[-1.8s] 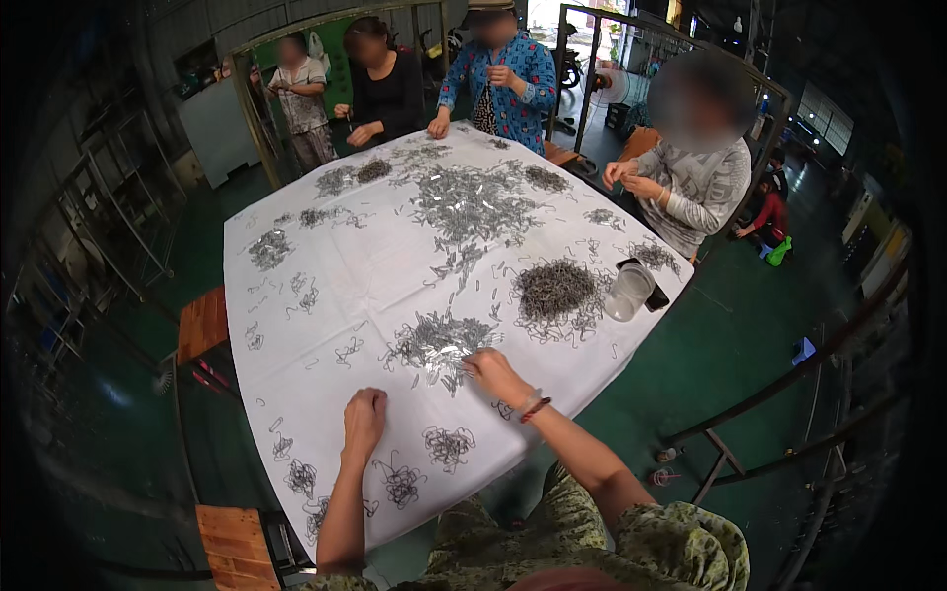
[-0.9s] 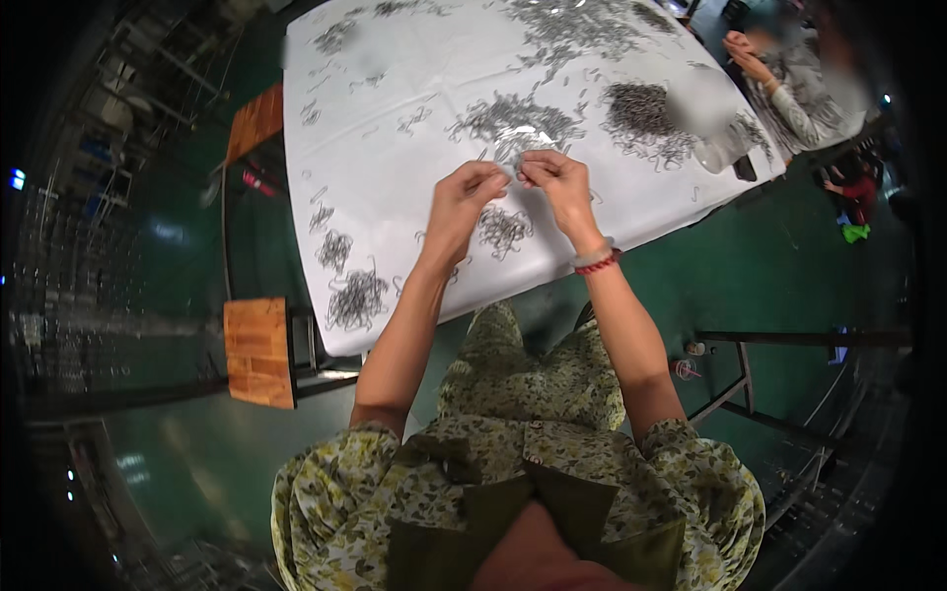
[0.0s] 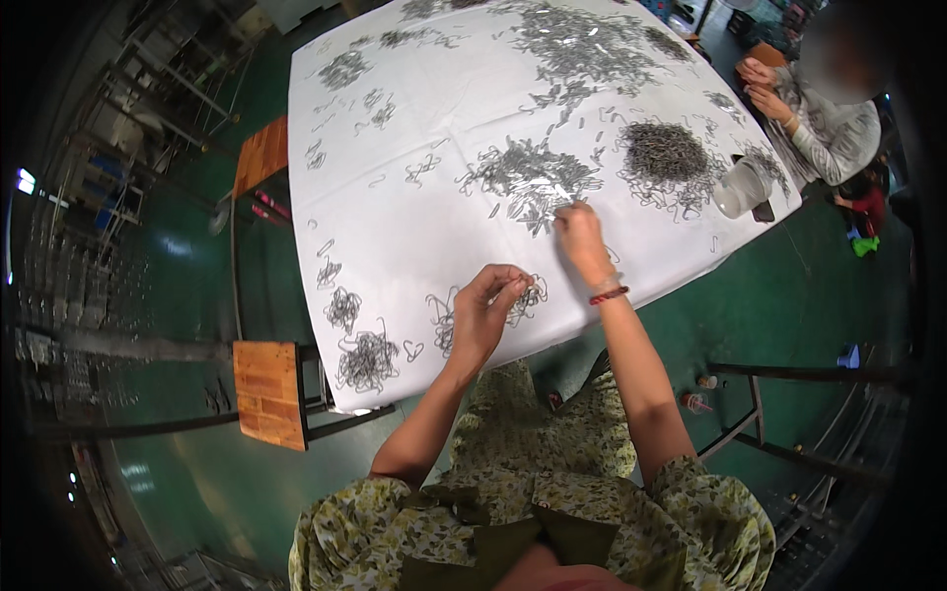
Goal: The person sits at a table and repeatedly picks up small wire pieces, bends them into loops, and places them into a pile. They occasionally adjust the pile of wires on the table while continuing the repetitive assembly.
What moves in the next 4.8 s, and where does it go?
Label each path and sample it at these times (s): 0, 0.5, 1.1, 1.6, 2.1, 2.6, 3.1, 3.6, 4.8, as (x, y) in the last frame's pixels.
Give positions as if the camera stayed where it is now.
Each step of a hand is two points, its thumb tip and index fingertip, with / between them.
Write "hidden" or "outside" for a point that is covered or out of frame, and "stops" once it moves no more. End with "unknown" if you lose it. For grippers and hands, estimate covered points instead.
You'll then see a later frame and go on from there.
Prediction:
small metal wire hook and clip pieces: (528, 279) (532, 275) (554, 260) (553, 264) (548, 262) (611, 289) (625, 322) (623, 345) (610, 334)
left hand: (520, 284)/(522, 280) (524, 278)/(524, 272) (551, 266)/(551, 260) (543, 269)/(544, 266) (539, 277)/(540, 270) (465, 191)/(458, 196) (493, 253)/(495, 249) (459, 195)/(458, 191) (605, 338)/(607, 331)
right hand: (565, 223)/(560, 219) (558, 230)/(567, 198) (560, 263)/(558, 254) (561, 266)/(559, 256) (555, 256)/(554, 249) (618, 289)/(620, 281) (632, 326)/(636, 312) (627, 345)/(628, 334) (613, 340)/(619, 323)

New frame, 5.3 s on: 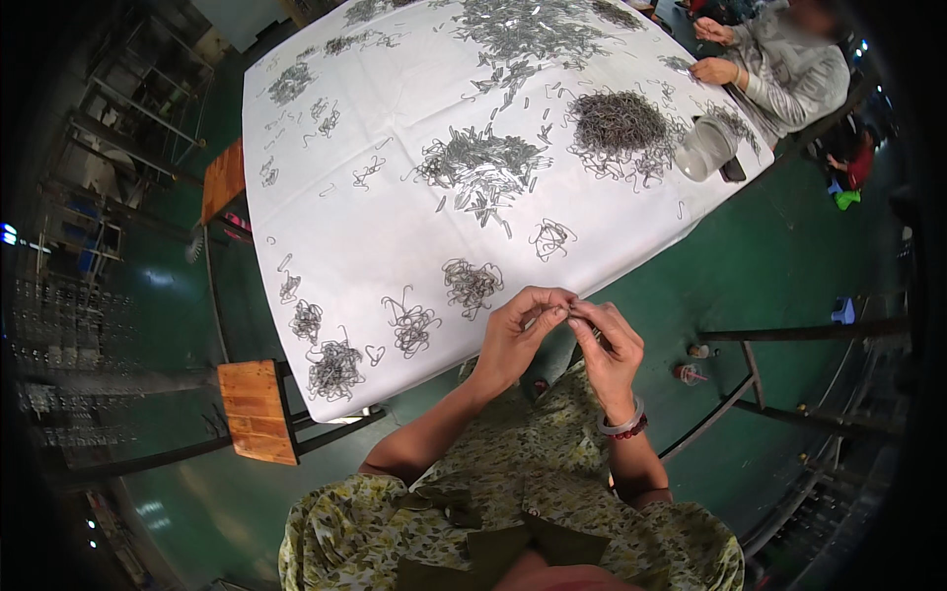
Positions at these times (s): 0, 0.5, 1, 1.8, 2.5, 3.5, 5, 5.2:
small metal wire hook and clip pieces: (571, 309) (558, 308) (561, 320) (578, 310) (571, 314) (585, 319) (568, 329) (588, 321)
left hand: (562, 312)/(564, 303) (544, 311)/(547, 304) (549, 323)/(551, 317) (569, 317)/(568, 305) (553, 326)/(556, 312) (577, 331)/(575, 317) (553, 332)/(552, 320) (576, 327)/(577, 317)
right hand: (574, 319)/(579, 302) (559, 128)/(545, 124) (553, 170)/(551, 169) (582, 316)/(587, 307) (578, 317)/(584, 307) (588, 326)/(593, 308) (580, 339)/(582, 328) (599, 334)/(601, 323)

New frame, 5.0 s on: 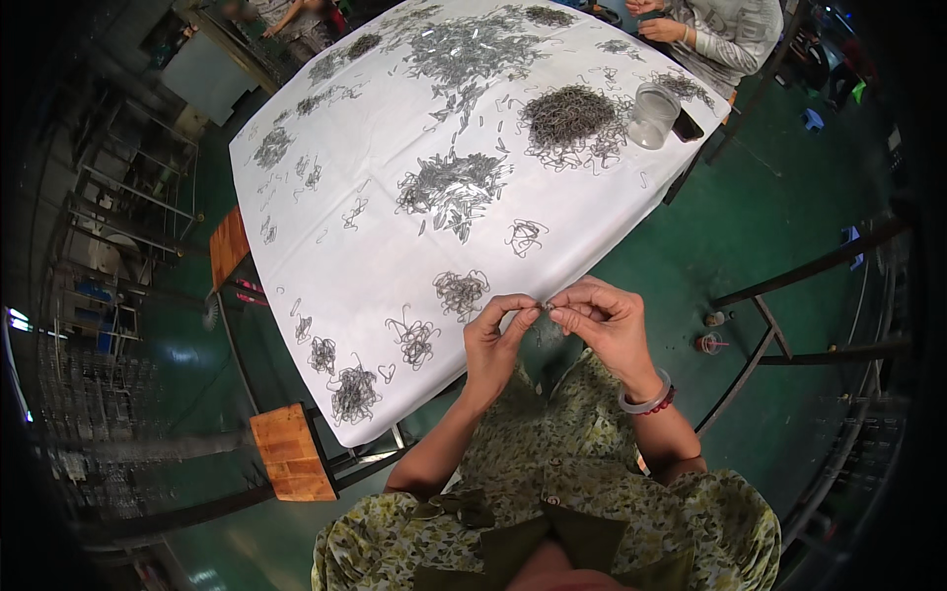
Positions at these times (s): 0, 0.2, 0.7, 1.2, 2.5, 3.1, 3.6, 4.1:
small metal wire hook and clip pieces: (543, 306) (562, 296) (593, 280) (604, 284) (606, 301) (587, 270) (555, 285) (526, 315)
left hand: (533, 314)/(530, 303) (555, 305)/(554, 297) (557, 248)/(559, 237) (540, 178)/(539, 173) (549, 152)/(548, 153) (580, 282)/(576, 274) (546, 289)/(540, 283) (520, 322)/(515, 314)
right hand: (553, 311)/(552, 300) (572, 303)/(571, 293) (597, 284)/(601, 276) (604, 288)/(608, 280) (607, 301)/(610, 294) (596, 275)/(594, 262) (563, 290)/(561, 276) (483, 212)/(477, 210)

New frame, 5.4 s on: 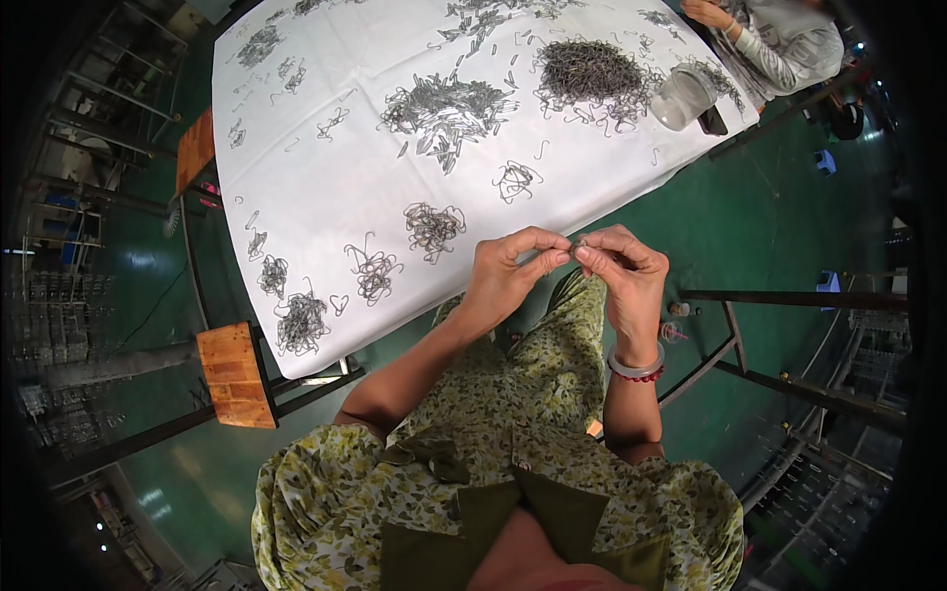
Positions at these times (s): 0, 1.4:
small metal wire hook and clip pieces: (573, 247) (602, 259)
left hand: (563, 258)/(562, 247) (593, 264)/(598, 259)
right hand: (579, 251)/(585, 243) (601, 265)/(608, 250)

